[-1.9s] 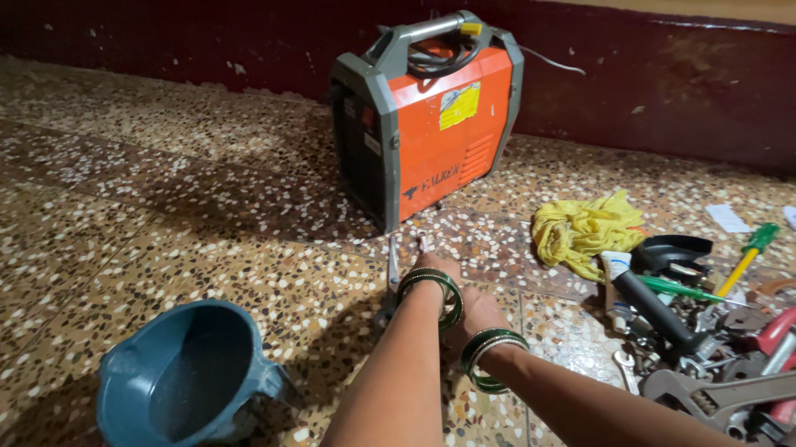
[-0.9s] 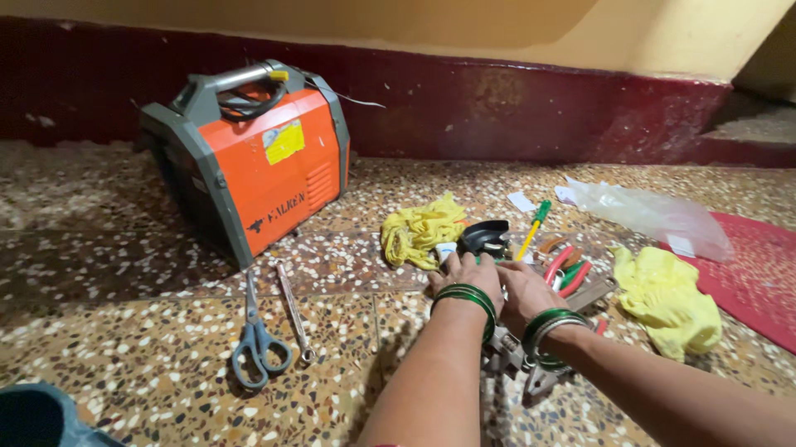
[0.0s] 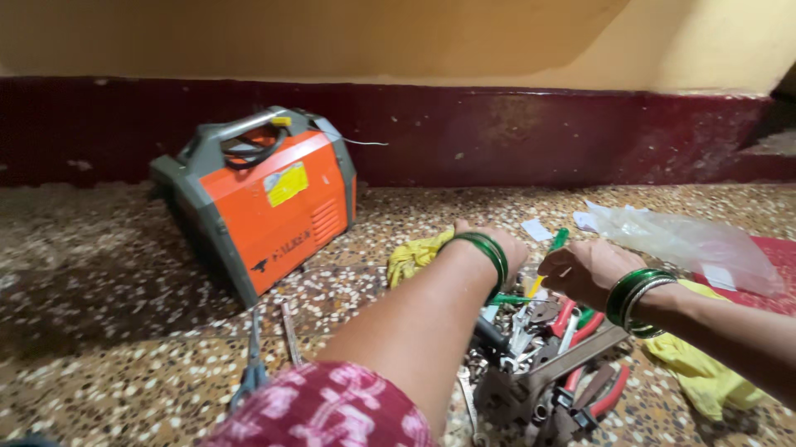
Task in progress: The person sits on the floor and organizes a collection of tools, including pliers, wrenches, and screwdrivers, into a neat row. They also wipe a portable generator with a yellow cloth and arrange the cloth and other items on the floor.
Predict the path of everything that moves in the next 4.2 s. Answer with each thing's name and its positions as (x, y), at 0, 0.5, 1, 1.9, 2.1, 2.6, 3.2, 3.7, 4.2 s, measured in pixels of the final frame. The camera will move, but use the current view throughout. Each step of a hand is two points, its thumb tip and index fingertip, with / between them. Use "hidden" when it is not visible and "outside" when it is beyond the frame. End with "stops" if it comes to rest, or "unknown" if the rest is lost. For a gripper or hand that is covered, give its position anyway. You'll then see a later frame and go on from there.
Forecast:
large rusty adjustable wrench: (553, 369) (553, 369) (553, 369) hidden hidden (525, 272) (497, 294) stops
red-handled pliers: (573, 325) (573, 325) (573, 325) (573, 325) (573, 325) (573, 325) (589, 323) (601, 314) (614, 326)
left hand: (500, 284)/(513, 266) (529, 276)/(531, 274) (563, 283)/(557, 266) (553, 316)/(542, 278) (559, 336)/(532, 290) (523, 305)/(504, 283) (543, 340)/(535, 294) (553, 323)/(552, 319) (544, 334)/(544, 326)
right hand: (546, 283)/(542, 272) (563, 301)/(562, 297) (575, 312)/(580, 304) (573, 327)/(586, 286) (569, 330)/(578, 306) (554, 272)/(583, 262) (590, 303)/(593, 290) (612, 284)/(597, 266) (622, 302)/(609, 291)

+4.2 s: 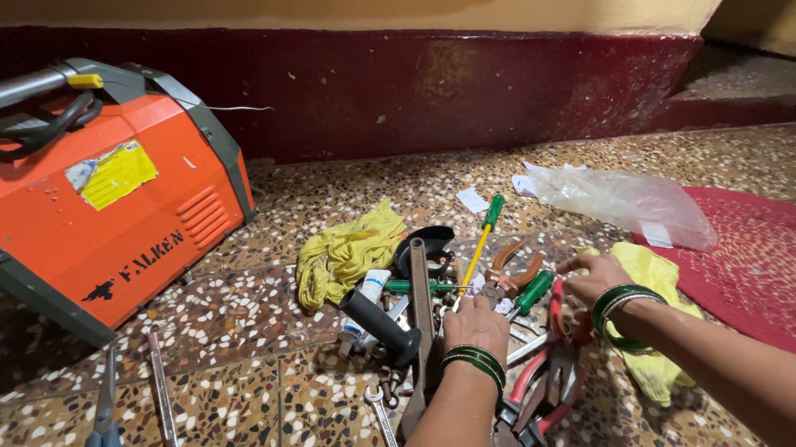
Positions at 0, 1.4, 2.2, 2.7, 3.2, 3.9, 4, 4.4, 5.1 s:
green-handled screwdriver with steel shaft: (520, 307) (488, 293) (305, 341) (227, 389) (200, 413) (179, 407) (179, 402) (188, 372) (193, 395)
red-handled pliers: (567, 323) (576, 383) stops
left hand: (489, 338)/(489, 327) (490, 343)/(474, 347) (308, 316)/(303, 312) (231, 336)/(228, 330) (216, 362)/(211, 356) (202, 374)/(199, 368) (205, 374)/(202, 369) (243, 369)/(238, 360) (382, 365)/(374, 336)
right hand: (575, 286)/(560, 273) (491, 271)/(494, 271) (294, 313)/(285, 310) (211, 386)/(194, 354) (150, 405)/(158, 386) (146, 414)/(164, 398) (154, 414)/(171, 400) (202, 413)/(223, 398) (390, 361)/(389, 331)

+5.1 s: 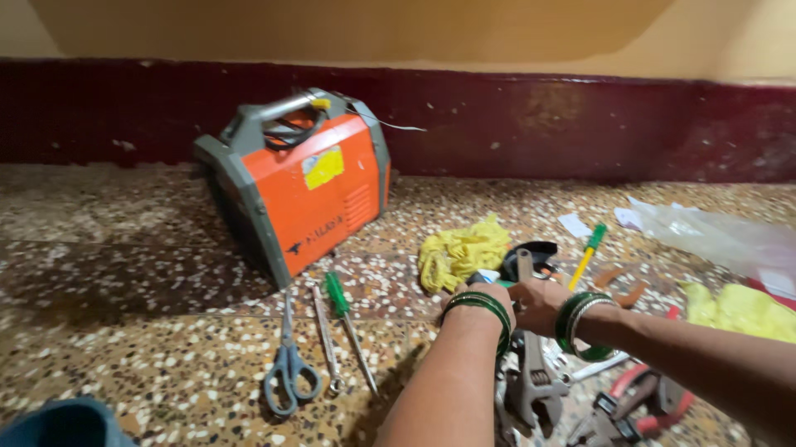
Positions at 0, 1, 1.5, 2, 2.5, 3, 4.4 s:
large rusty adjustable wrench: (531, 345) (533, 294) (525, 283) (566, 289) (636, 259) (603, 304) (387, 297)
left hand: (502, 320)/(493, 304) (565, 342)/(533, 310) (548, 320)/(512, 299) (564, 314)/(552, 308) (614, 301)/(601, 279) (571, 362)/(570, 348) (406, 325)/(387, 315)
right hand: (504, 325)/(501, 306) (554, 335)/(546, 325) (553, 317)/(536, 305) (549, 294)/(540, 316) (597, 243)/(599, 267) (569, 316)/(561, 315) (397, 328)/(395, 322)

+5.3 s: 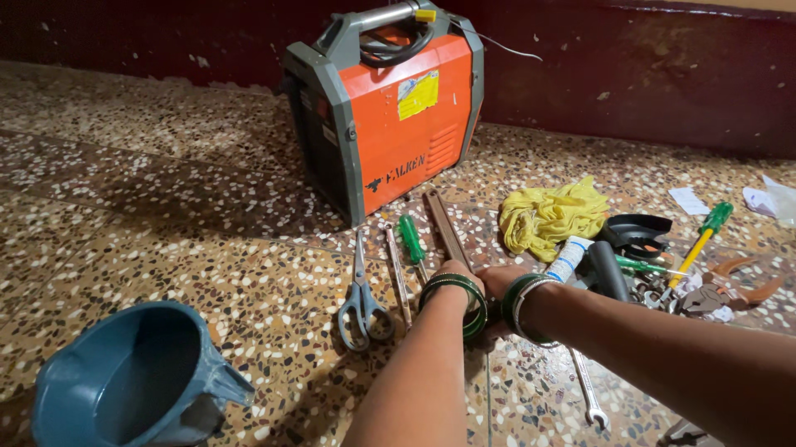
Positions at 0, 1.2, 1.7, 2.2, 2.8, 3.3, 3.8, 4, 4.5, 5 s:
large rusty adjustable wrench: (456, 252) (474, 273) stops
long silver ring spanner: (748, 347) (748, 347) (748, 347) (725, 353) (755, 342) (757, 330) outside outside (726, 316) (587, 260)
left hand: (476, 293)/(460, 285) (624, 257)/(613, 244) (734, 255)/(732, 236) (701, 319)/(699, 312) (703, 324)/(703, 320) (703, 335)/(701, 328) outside outside (709, 250)/(697, 253) (572, 222)/(572, 222)
right hand: (472, 280)/(465, 300) (638, 252)/(621, 244) (727, 255)/(729, 258) (758, 361)/(743, 352) (757, 373)/(737, 359) (759, 370)/(736, 353) outside/(792, 327) outside (721, 264)/(712, 274) (590, 278)/(577, 280)

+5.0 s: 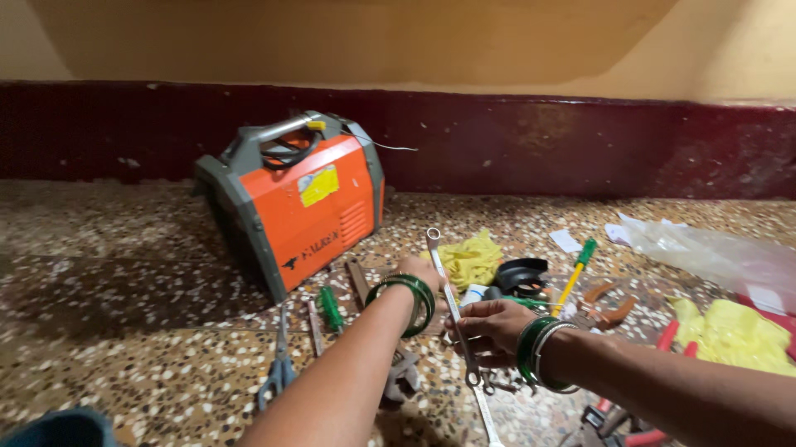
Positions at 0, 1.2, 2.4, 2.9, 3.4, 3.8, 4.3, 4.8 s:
long silver ring spanner: (453, 307) (260, 325) (251, 341) (261, 361) stops
left hand: (447, 275)/(448, 275) (264, 329)/(261, 326) (267, 356)/(251, 354) (339, 323)/(319, 308) (451, 299)/(440, 282) (531, 290)/(526, 275) (575, 309)/(560, 291) (577, 338)/(564, 320)
right hand: (457, 321)/(450, 324) (259, 367)/(263, 350) (249, 384)/(270, 371) (327, 336)/(342, 328) (452, 318)/(459, 308) (529, 301)/(540, 295) (568, 296)/(571, 302) (588, 348)/(574, 336)

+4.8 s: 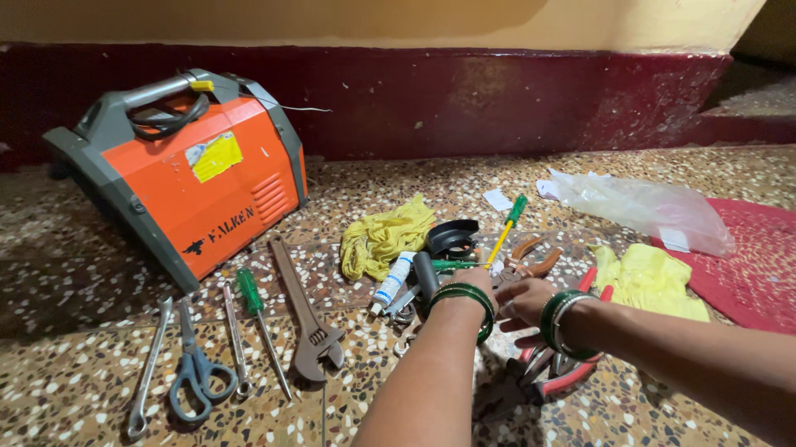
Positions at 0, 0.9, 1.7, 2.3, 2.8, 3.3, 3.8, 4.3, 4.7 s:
silver open-ended spanner: hidden hidden hidden (477, 319) (401, 320) (342, 319) (274, 332) (270, 341) (268, 331)
left hand: (490, 305)/(480, 287) (489, 323)/(476, 312) (499, 327)/(477, 322) (498, 309)/(474, 303) (401, 310)/(407, 301) (337, 310)/(346, 299) (269, 317)/(279, 313) stops
right hand: (501, 314)/(490, 302) (501, 328)/(485, 316) (497, 332)/(490, 319) (484, 325)/(482, 317) (408, 333)/(401, 307) (350, 342)/(344, 304) (284, 348)/(269, 315) (249, 337)/(250, 327) (247, 332)/(251, 324)

